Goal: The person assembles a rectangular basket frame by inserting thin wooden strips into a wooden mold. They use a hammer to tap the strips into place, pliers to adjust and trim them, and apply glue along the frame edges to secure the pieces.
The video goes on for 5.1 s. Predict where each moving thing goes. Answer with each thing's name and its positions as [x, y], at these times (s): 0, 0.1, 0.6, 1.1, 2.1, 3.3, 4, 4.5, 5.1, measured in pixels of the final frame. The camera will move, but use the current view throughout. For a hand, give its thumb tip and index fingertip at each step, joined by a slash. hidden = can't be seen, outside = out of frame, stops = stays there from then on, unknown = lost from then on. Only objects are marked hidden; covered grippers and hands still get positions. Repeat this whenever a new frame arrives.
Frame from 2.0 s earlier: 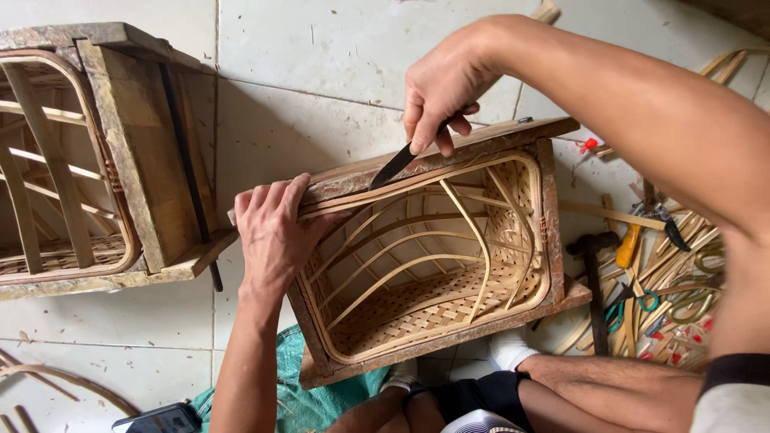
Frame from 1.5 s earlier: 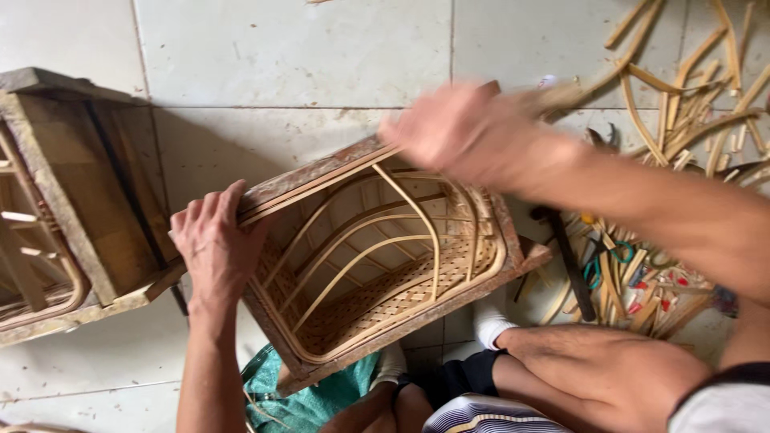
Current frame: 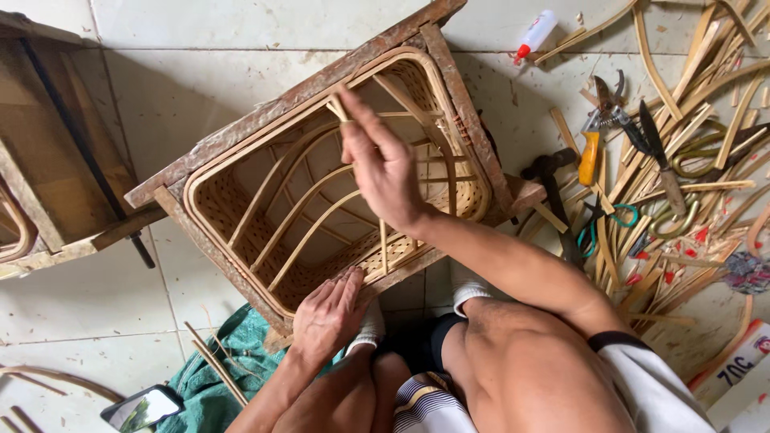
wooden mold with woven basket: [337, 180] [339, 178] [347, 185] [351, 188] [310, 205] [371, 155] [365, 178] [324, 179] [349, 152]
thin curved bamboo strip: [373, 186] [364, 190] [364, 195] [362, 199] [365, 175] stops
thin curved bamboo strip: [651, 66] [651, 66] [651, 66] [651, 66] [652, 67] [329, 201] [316, 219] [314, 202] [314, 202]
left hand: [366, 299]/[357, 269] [367, 299]/[359, 270] [369, 300]/[362, 266] [279, 145]/[287, 104] [278, 237]/[276, 211] [341, 297]/[329, 271] [219, 182]/[244, 150] [305, 299]/[298, 272] [334, 303]/[350, 279]
right hand: [350, 131]/[343, 96] [331, 137]/[324, 106] [333, 146]/[326, 118] [322, 153]/[313, 130] [635, 36]/[627, 23] [296, 163]/[285, 131] [254, 186]/[241, 163] [541, 185]/[540, 171] [532, 170]/[542, 175]

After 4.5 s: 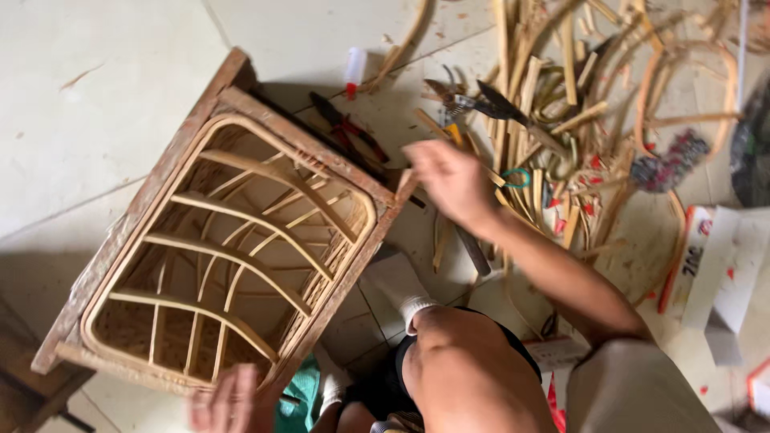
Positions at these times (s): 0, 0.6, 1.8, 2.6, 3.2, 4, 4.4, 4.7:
wooden mold with woven basket: [229, 253] [236, 220] [239, 220] [258, 214] [267, 197] [249, 224] [157, 221] [164, 207]
dark metal hammer: [467, 241] [442, 165] [380, 282] [365, 313] [214, 337] [108, 258] [260, 30] [274, 56]
left hand: [258, 369]/[233, 349] [286, 361]/[284, 334] [284, 372]/[280, 340] [246, 368]/[229, 346] [243, 361]/[237, 339] [254, 344]/[200, 347] [83, 345]/[17, 345] [220, 316]/[184, 305]
right hand: [410, 177]/[404, 165] [429, 157]/[441, 157] [380, 292]/[345, 271] [365, 320]/[322, 304] [215, 355]/[179, 336] [134, 264]/[127, 245] [261, 43]/[271, 46] [280, 68]/[289, 69]

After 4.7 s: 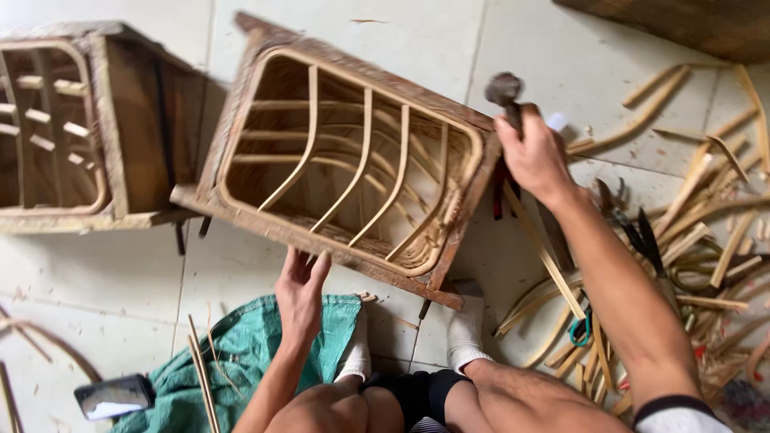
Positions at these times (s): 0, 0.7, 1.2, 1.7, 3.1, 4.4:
wooden mold with woven basket: [349, 162] [358, 147] [342, 165] [352, 166] [344, 162] [365, 157]
dark metal hammer: [514, 117] [531, 228] [506, 209] [476, 119] [501, 206] [431, 294]
left hand: [321, 265]/[298, 237] [303, 214]/[280, 178] [330, 294]/[312, 266] [329, 285]/[314, 262] [317, 275]/[311, 258] [324, 272]/[324, 248]
right hand: [504, 125]/[506, 129] [518, 222]/[514, 217] [497, 210]/[492, 192] [467, 125]/[461, 120] [492, 209]/[485, 189] [435, 313]/[418, 276]

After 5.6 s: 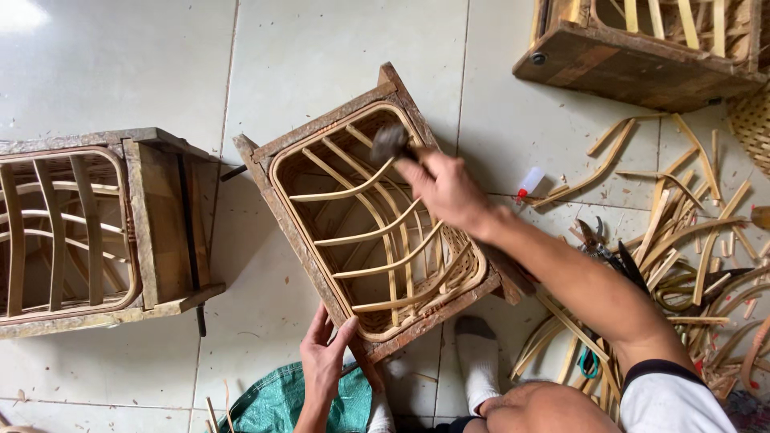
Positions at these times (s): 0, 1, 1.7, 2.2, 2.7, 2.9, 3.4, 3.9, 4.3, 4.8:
wooden mold with woven basket: [375, 223] [341, 232] [352, 235] [374, 248] [388, 246] [389, 243] [392, 242] [391, 243] [389, 245] [386, 249]
dark metal hammer: [411, 162] [540, 335] [523, 340] stops
small glue bottle with red nozzle: [529, 183] [529, 183] [531, 195] [508, 173] [350, 168] [328, 161] [314, 159] [325, 150] [334, 149] [358, 141]
left hand: [351, 321]/[328, 296] [364, 381]/[349, 350] [385, 380]/[368, 350] [325, 325]/[302, 300] [292, 208]/[240, 182] [295, 206]/[239, 180] [295, 207]/[241, 181] [293, 207]/[240, 181] stops
right hand: [400, 170]/[400, 176] [535, 337]/[544, 315] [538, 226]/[514, 197] [495, 186]/[503, 164] [361, 179]/[354, 151] [340, 164]/[333, 143] [331, 156]/[322, 143] [338, 145]/[334, 133] [350, 144]/[343, 133] [372, 140]/[366, 127]

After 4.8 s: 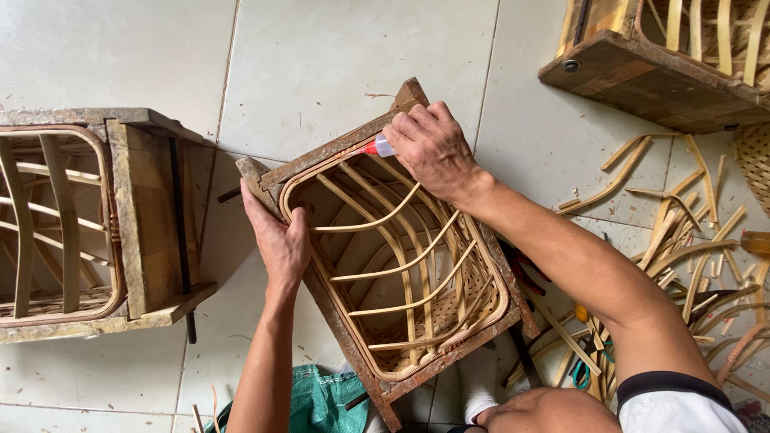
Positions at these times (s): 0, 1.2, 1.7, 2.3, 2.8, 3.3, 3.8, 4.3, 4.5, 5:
wooden mold with woven basket: [395, 255] [384, 256] [377, 258] [377, 256] [370, 255] [364, 251] [360, 247] [352, 242] [351, 240] [361, 215]
small glue bottle with red nozzle: [383, 146] [442, 126] [465, 195] [478, 216] [494, 251] [498, 270] [508, 292] [532, 338] [541, 354] [540, 328]
left hand: [297, 211]/[237, 178] [289, 219]/[235, 182] [288, 221]/[233, 187] [286, 219]/[231, 184] [284, 218]/[231, 185] [279, 221]/[226, 186] [273, 225]/[224, 189] [264, 232]/[222, 191] [264, 230]/[222, 190] [294, 193]/[236, 160]
right hand: [393, 142]/[389, 128] [449, 127]/[449, 114] [453, 195]/[452, 206] [468, 213]/[464, 224] [483, 249]/[478, 254] [488, 270]/[485, 276] [496, 290]/[497, 299] [517, 333]/[525, 348] [525, 352]/[525, 358] [539, 334]/[537, 306]

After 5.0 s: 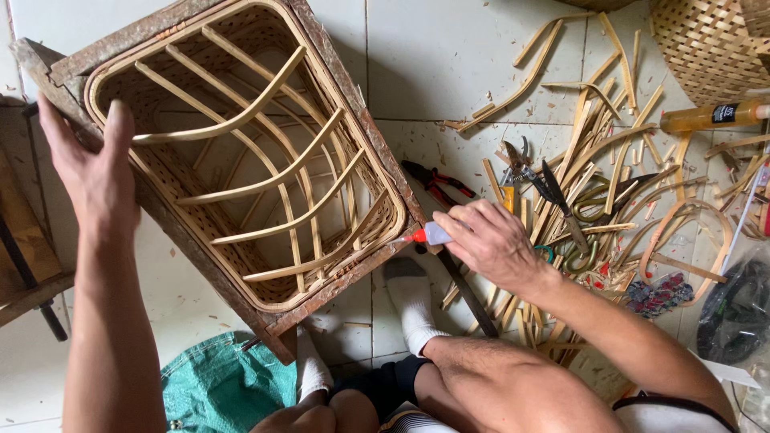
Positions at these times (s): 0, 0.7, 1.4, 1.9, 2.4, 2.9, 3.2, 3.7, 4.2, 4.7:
wooden mold with woven basket: [247, 150] [249, 151] [256, 146] [260, 143] [263, 142] [260, 140] [260, 137] [264, 131] [270, 135] [269, 137]
small glue bottle with red nozzle: [436, 233] [416, 239] [404, 239] [376, 252] [383, 250] [348, 266] [349, 270] [335, 269] [238, 228] [228, 231]
left hand: [134, 130]/[35, 96] [277, 320]/[235, 282] [280, 314]/[239, 278] [282, 311]/[239, 275] [284, 311]/[242, 274] [283, 308]/[244, 270] [283, 306]/[244, 268] [282, 304]/[245, 268] [270, 294]/[244, 263] [271, 293]/[242, 261]
right hand: [448, 242]/[439, 213] [434, 245]/[421, 219] [420, 240]/[406, 219] [394, 251]/[376, 231] [399, 252]/[381, 230] [367, 265]/[348, 249] [367, 269]/[348, 252] [351, 274]/[334, 243] [250, 233]/[221, 225] [235, 248]/[224, 234]

